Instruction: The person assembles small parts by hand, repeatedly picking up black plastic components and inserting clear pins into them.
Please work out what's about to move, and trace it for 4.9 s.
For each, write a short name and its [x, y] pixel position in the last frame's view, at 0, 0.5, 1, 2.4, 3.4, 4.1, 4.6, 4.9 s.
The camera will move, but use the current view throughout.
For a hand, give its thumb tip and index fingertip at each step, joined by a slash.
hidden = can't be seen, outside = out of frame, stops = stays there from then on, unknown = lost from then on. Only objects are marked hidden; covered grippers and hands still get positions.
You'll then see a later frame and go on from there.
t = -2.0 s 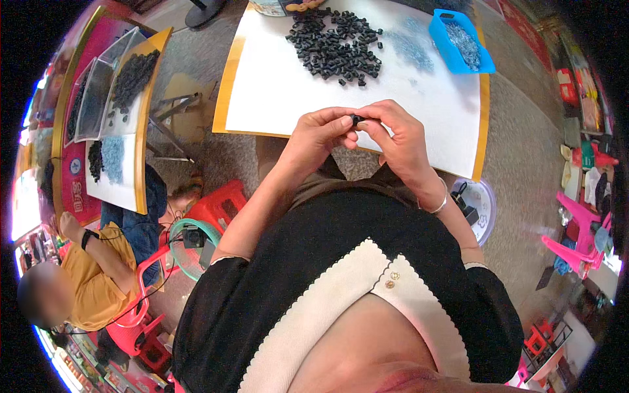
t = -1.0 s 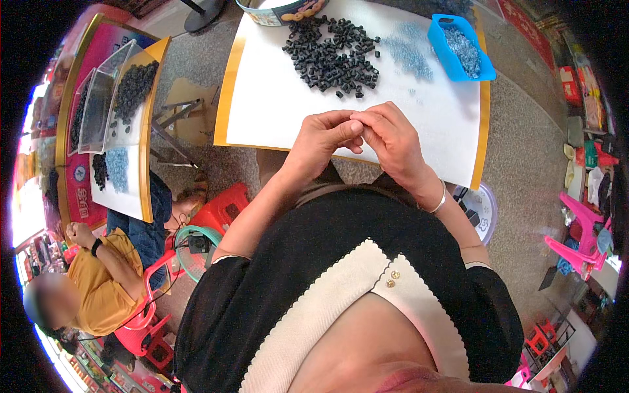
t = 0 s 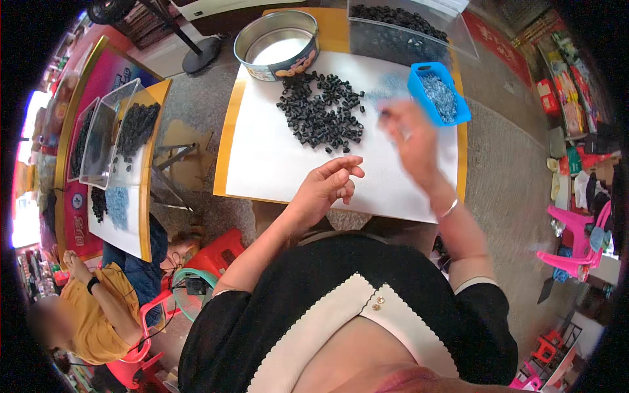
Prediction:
black plastic cap: hidden hidden hidden [328, 124] [344, 174] [358, 168] [352, 196] [340, 191]
small clear pin: hidden hidden hidden hidden hidden [373, 167] [355, 196] hidden
left hand: [344, 167]/[357, 163] [309, 143]/[317, 141] [307, 112]/[297, 93] [316, 119]/[325, 116] [341, 174]/[345, 166] [349, 167]/[356, 160] [347, 195]/[356, 189] [332, 192]/[342, 186]
right hand: [383, 120]/[379, 105] [406, 19]/[405, 10] [342, 129]/[346, 104] [344, 132]/[342, 121] [380, 169]/[378, 161] [381, 168]/[378, 164] [355, 196]/[358, 186] [351, 176]/[352, 170]

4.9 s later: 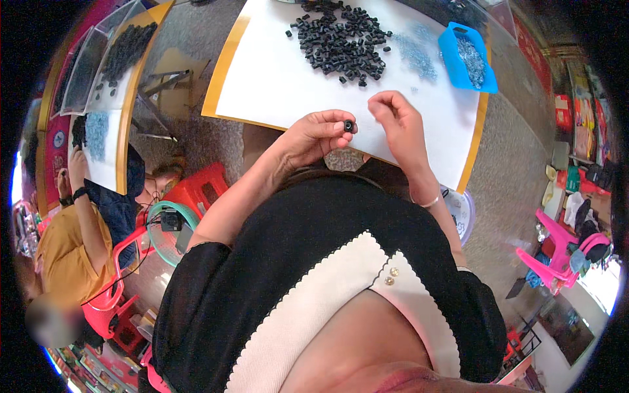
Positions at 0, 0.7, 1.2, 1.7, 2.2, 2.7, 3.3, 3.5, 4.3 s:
black plastic cap: [349, 126] [328, 97] [338, 97] [341, 101] [345, 101] [348, 106] [353, 112] [353, 113] hidden
small black plastic insert: hidden [349, 76] [346, 97] hidden hidden hidden hidden hidden hidden
left hand: [341, 125]/[352, 122] [320, 98]/[330, 92] [329, 96]/[338, 91] [335, 101]/[341, 96] [339, 102]/[345, 96] [338, 106]/[354, 114] [344, 103]/[358, 106] [345, 104]/[360, 109] [334, 98]/[345, 102]
right hand: [365, 113]/[367, 106] [354, 80]/[353, 74] [353, 97]/[347, 94] [352, 103]/[350, 99] [352, 106]/[353, 100] [345, 119]/[348, 110] [348, 122]/[349, 103] [356, 115]/[357, 99] [375, 8]/[371, 2]

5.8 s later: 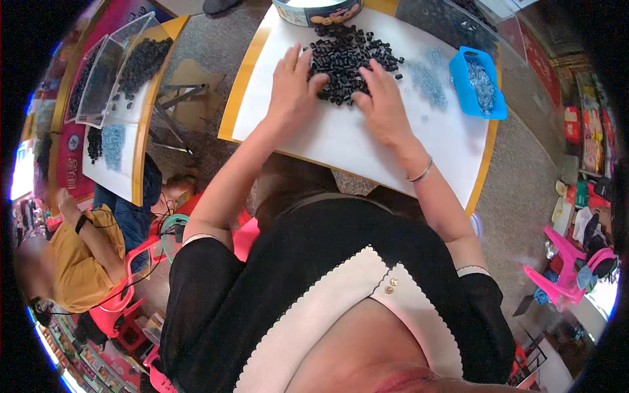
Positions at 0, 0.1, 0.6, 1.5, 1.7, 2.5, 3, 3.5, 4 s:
black plastic cap: hidden hidden hidden hidden hidden [372, 109] [364, 144] [369, 133] [381, 133]
small clear pin: hidden hidden hidden hidden hidden [430, 123] [430, 123] [413, 125] [388, 136]
pile of black plastic parts: [348, 64] [342, 67] [344, 78] [350, 75] stops
left hand: [326, 79]/[311, 52] [315, 56]/[304, 38] [327, 51]/[327, 34] [318, 42]/[318, 37] [322, 46]/[323, 42] [361, 104]/[374, 101] [362, 141]/[368, 137] [363, 127]/[372, 128] [375, 127]/[382, 128]
right hand: [350, 99]/[360, 69] [369, 66]/[374, 47] [341, 49]/[337, 34] [392, 119]/[388, 109] [401, 129]/[397, 121] [382, 126]/[386, 109] [409, 143]/[412, 133] [415, 126]/[414, 122] [391, 140]/[392, 134]

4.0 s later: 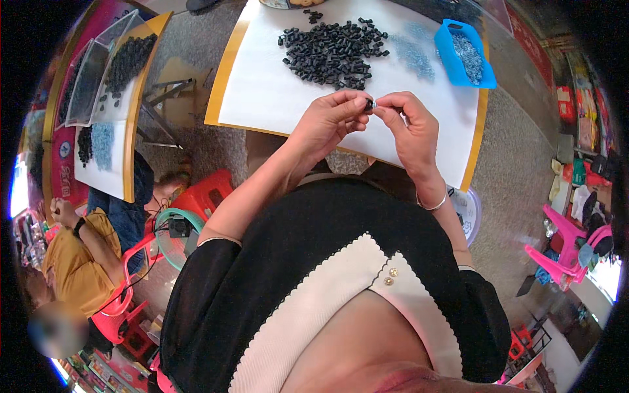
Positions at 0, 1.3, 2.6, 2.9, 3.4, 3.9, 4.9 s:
black plastic cap: [368, 104] hidden hidden [336, 101] hidden hidden [346, 102]
small clear pin: [374, 104] [374, 108] [390, 108] [390, 109] [392, 110] [380, 112] [371, 115]
left hand: [360, 98]/[368, 100] [342, 104]/[339, 93] [385, 96]/[389, 103] [394, 89]/[396, 94] [379, 91]/[380, 91] [377, 111]/[376, 104] [341, 101]/[345, 100]
right hand: [378, 109]/[379, 104] [377, 110]/[376, 104] [397, 111]/[397, 108] [407, 100]/[408, 98] [410, 111]/[412, 105] [387, 120]/[387, 112] [378, 119]/[378, 114]

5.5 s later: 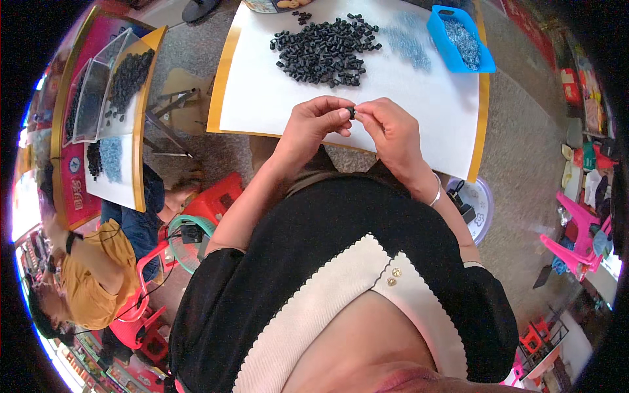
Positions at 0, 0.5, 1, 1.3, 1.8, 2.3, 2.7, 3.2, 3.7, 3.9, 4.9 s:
black plastic cap: [350, 113] [346, 115] [341, 101] [346, 98] [345, 100] [347, 102] [350, 106] [353, 111] [352, 99] [402, 19] hidden
small black plastic insert: hidden hidden [360, 82] [353, 93] [349, 98] hidden hidden hidden hidden hidden hidden
left hand: [345, 110]/[351, 103] [336, 111]/[348, 108] [332, 101]/[342, 94] [334, 96]/[343, 89] [338, 99]/[345, 92] [341, 101]/[347, 93] [346, 105]/[357, 102] [345, 103]/[360, 109] [344, 98]/[360, 100] [330, 94]/[351, 99] [315, 106]/[318, 84]
right hand: [362, 113]/[361, 109] [369, 70]/[373, 67] [364, 83]/[362, 78] [360, 97]/[356, 89] [357, 103]/[355, 95] [354, 108]/[353, 99] [350, 116]/[351, 103] [345, 120]/[346, 98] [357, 104]/[354, 87] [397, 30]/[394, 18] [346, 71]/[333, 55]

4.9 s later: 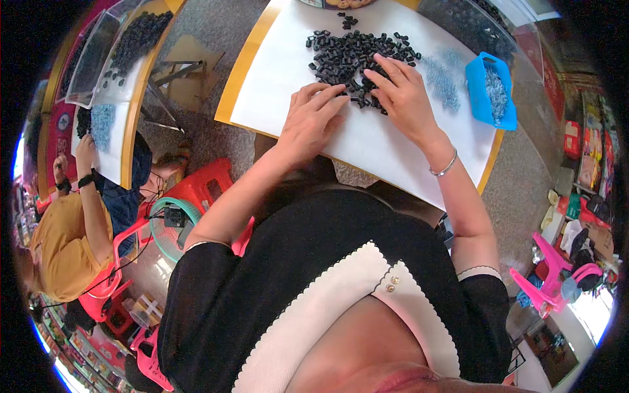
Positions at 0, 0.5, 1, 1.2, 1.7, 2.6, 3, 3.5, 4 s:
pile of black plastic parts: [358, 62] [357, 59] [359, 61] [355, 59] [350, 59] [353, 59] [350, 59] [352, 54] [346, 45]
left hand: [336, 119]/[346, 98] [331, 111]/[339, 92] [336, 70]/[324, 38] [338, 70]/[323, 38] [340, 77]/[325, 40] unknown
right hand: [377, 91]/[369, 72] [353, 89]/[349, 67] [361, 100]/[375, 65] [349, 94]/[358, 58] [352, 70]/[366, 40] [368, 50]/[390, 30] [358, 73]/[378, 45] [354, 87]/[376, 59] [344, 73]/[362, 44]

